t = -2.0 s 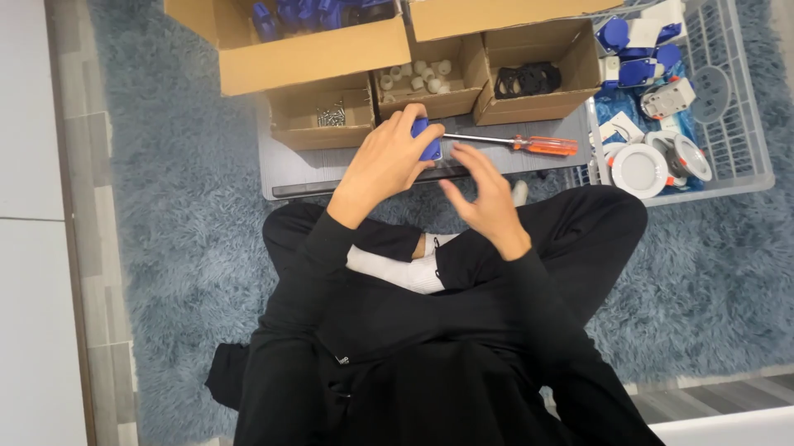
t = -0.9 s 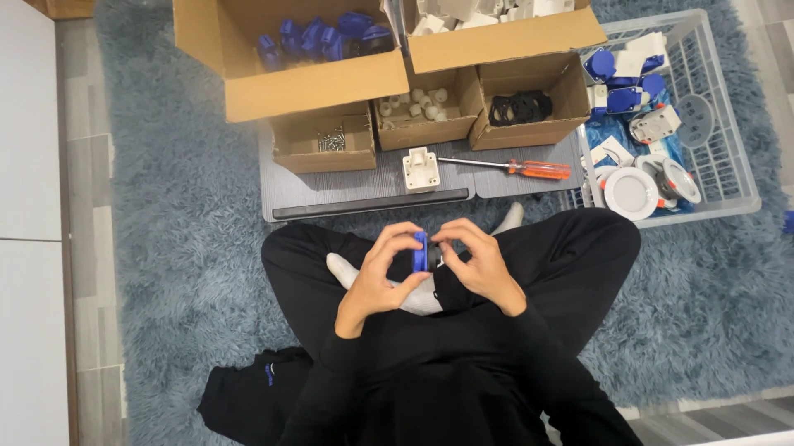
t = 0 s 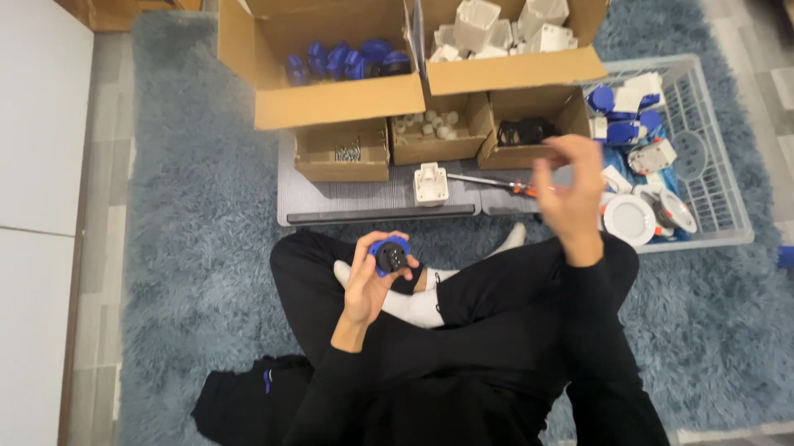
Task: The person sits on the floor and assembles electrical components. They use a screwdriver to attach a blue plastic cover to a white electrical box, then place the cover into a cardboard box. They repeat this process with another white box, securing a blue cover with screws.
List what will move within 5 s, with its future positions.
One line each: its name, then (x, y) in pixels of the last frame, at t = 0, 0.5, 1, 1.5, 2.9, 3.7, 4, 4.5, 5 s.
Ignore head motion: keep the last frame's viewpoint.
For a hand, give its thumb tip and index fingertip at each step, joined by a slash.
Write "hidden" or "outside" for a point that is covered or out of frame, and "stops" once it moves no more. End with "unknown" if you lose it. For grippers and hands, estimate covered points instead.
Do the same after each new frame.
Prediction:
blue socket cover with black insert: (391, 255) (387, 250) (395, 239) (410, 233) (411, 230) (414, 232) (407, 224) (411, 224) (397, 216)
orange-handled screwdriver: (514, 187) (511, 186) (516, 215) (494, 254) stops
left hand: (370, 258)/(385, 238) (364, 246)/(384, 231) (374, 233)/(395, 218) (387, 222)/(410, 211) (402, 214)/(421, 212) (402, 212)/(425, 217) (392, 210)/(413, 209) (396, 205)/(416, 208) (390, 204)/(402, 198)
right hand: (542, 159)/(548, 142) (484, 189)/(481, 182) (512, 212)/(498, 200) (490, 248)/(467, 240) (480, 249)/(458, 241) (473, 253)/(451, 251) (473, 251)/(447, 244) (477, 246)/(450, 243) (465, 248)/(460, 229)

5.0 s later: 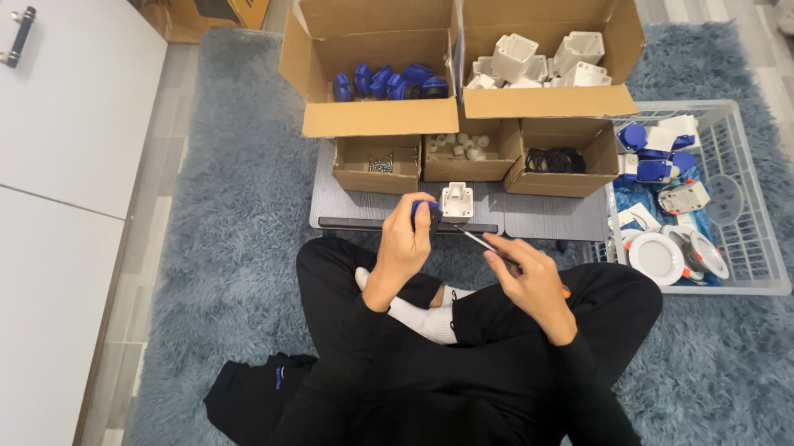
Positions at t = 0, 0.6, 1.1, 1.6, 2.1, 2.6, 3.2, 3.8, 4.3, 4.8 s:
blue socket cover with black insert: (427, 216) (471, 252) (466, 248) (465, 244) (466, 253) (473, 251) (472, 260) (468, 273) (461, 260) (449, 261)
orange-handled screwdriver: (511, 261) (494, 273) (485, 265) (483, 260) (485, 275) (491, 273) (489, 277) (496, 282) (492, 280) (488, 285)
left hand: (421, 203)/(432, 200) (480, 258)/(481, 213) (426, 284)/(392, 219) (335, 215)/(314, 179) (302, 172)/(277, 138) (284, 171)/(256, 138) (418, 251)/(385, 190) (470, 282)/(470, 248) (445, 263)/(454, 237) (452, 282)/(438, 238)
right hand: (488, 255)/(484, 237) (466, 264)/(473, 235) (459, 258)/(466, 232) (459, 254)/(467, 228) (461, 263)/(466, 238) (468, 259)/(472, 237) (465, 272)/(475, 243) (456, 285)/(467, 250) (465, 278)/(477, 241) (466, 273)/(462, 254)

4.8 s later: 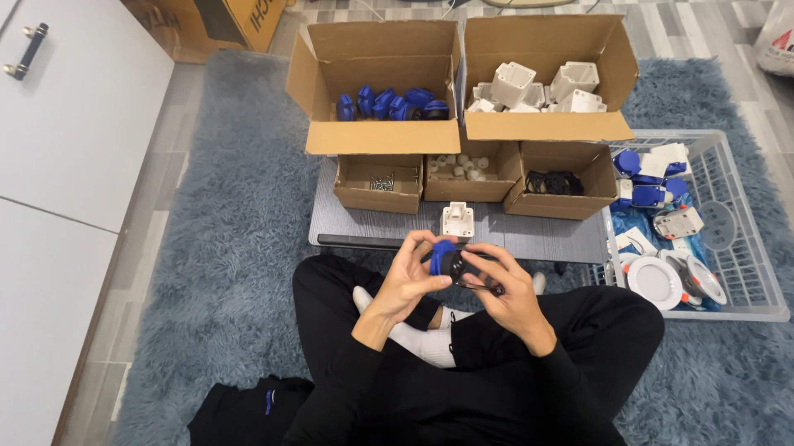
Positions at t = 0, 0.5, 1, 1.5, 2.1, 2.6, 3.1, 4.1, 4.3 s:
blue socket cover with black insert: (448, 261) (418, 257) (425, 252) (411, 249) (367, 158) (372, 118) (371, 97) hidden hidden
orange-handled screwdriver: (486, 287) (550, 245) stops
left hand: (451, 282)/(437, 240) (400, 230)/(422, 247) (417, 245)/(416, 232) (423, 248)/(417, 223) (375, 162)/(372, 130) (384, 117)/(355, 103) (365, 77)/(379, 61) (482, 250)/(461, 206) (484, 252)/(454, 206)
right hand: (465, 274)/(461, 254) (515, 237)/(517, 236) (530, 230)/(526, 229) (525, 234)/(523, 231) stops

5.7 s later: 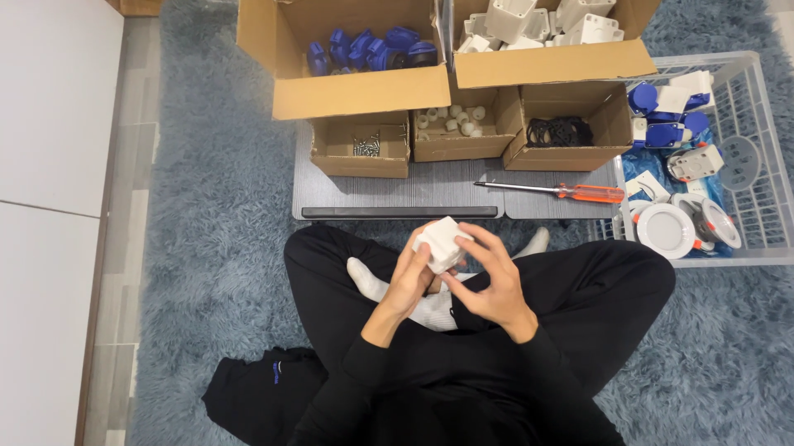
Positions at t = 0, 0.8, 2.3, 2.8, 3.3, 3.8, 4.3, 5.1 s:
white electrical box: (443, 243) (451, 261) (456, 276) (456, 273) (457, 274) (457, 272) (458, 271) (548, 124)
left hand: (423, 242)/(441, 219) (440, 268)/(443, 231) (453, 296)/(450, 258) (450, 288)/(445, 254) (450, 282)/(448, 249) (451, 286)/(447, 249) (455, 289)/(452, 255) (440, 284)/(442, 265)
right hand: (442, 273)/(457, 236) (448, 286)/(467, 239) (469, 280)/(464, 252) (470, 280)/(465, 251) (460, 289)/(467, 251) (463, 285)/(470, 246) (474, 281)/(467, 251) (539, 163)/(572, 106)

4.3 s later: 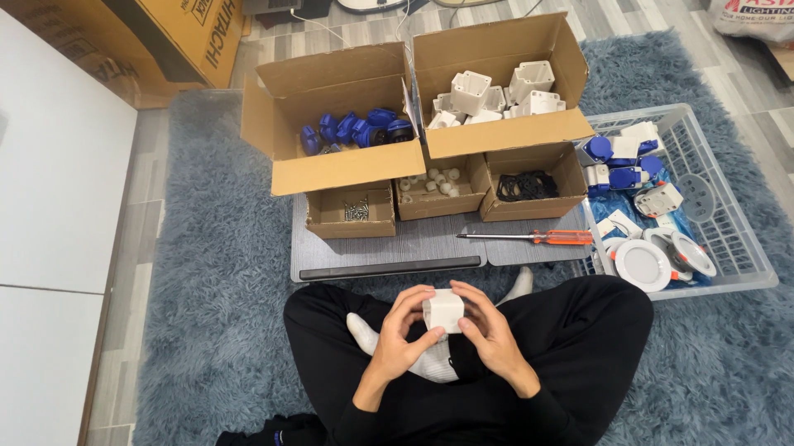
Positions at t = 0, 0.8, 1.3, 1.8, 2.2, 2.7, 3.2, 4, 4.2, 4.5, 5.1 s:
white electrical box: (443, 311) (498, 174) (591, 104) stops
white socket box with blue cover: (658, 201) (658, 201) (658, 201) (658, 201) (658, 201) (587, 94) (591, 98) (558, 208) (511, 261) (495, 266) (488, 263)
small white cable gland: hidden hidden hidden hidden hidden hidden hidden hidden (517, 259) (496, 268) (494, 261)
left hand: (442, 329)/(436, 296) (430, 326)/(432, 307) (420, 325)/(424, 312) (404, 309)/(405, 300) (392, 306)/(394, 299) (386, 309)/(386, 304) (386, 313)/(385, 311) (430, 299)/(433, 297) (474, 286)/(473, 269) (506, 273)/(510, 252) (499, 267)/(500, 254)
right hand: (460, 319)/(451, 291) (500, 206)/(519, 157) (566, 134)/(597, 96) (657, 106)/(686, 83) (607, 111)/(627, 97) (578, 113)/(595, 90) (585, 107)/(587, 96) (543, 234)/(571, 195) (502, 286)/(517, 245) (489, 292)/(497, 247) (487, 283)/(492, 245)

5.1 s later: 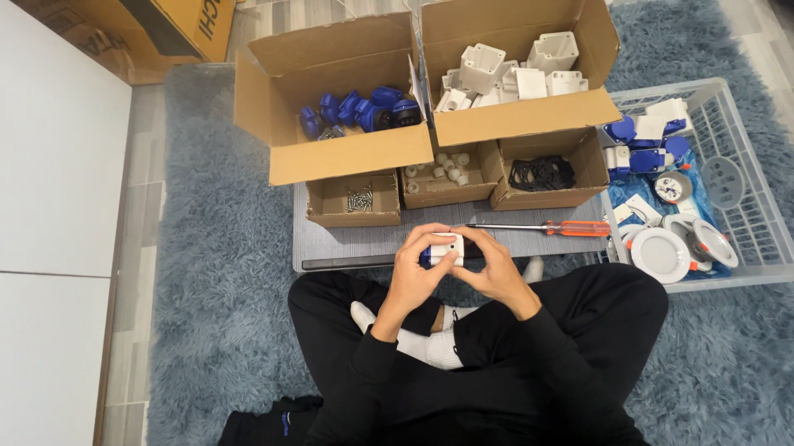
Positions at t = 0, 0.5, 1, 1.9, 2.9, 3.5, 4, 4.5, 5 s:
small white cable gland: (452, 247) (453, 252) (452, 253) (454, 255) (453, 255) (449, 226) (404, 191) (419, 179) hidden
left hand: (455, 254)/(456, 241) (454, 261)/(465, 245) (467, 264)/(468, 251) (460, 260)/(469, 249) (469, 273)/(472, 246) (453, 237)/(453, 232) (386, 180)/(415, 180) (425, 185)/(430, 174) (439, 198)/(448, 193)

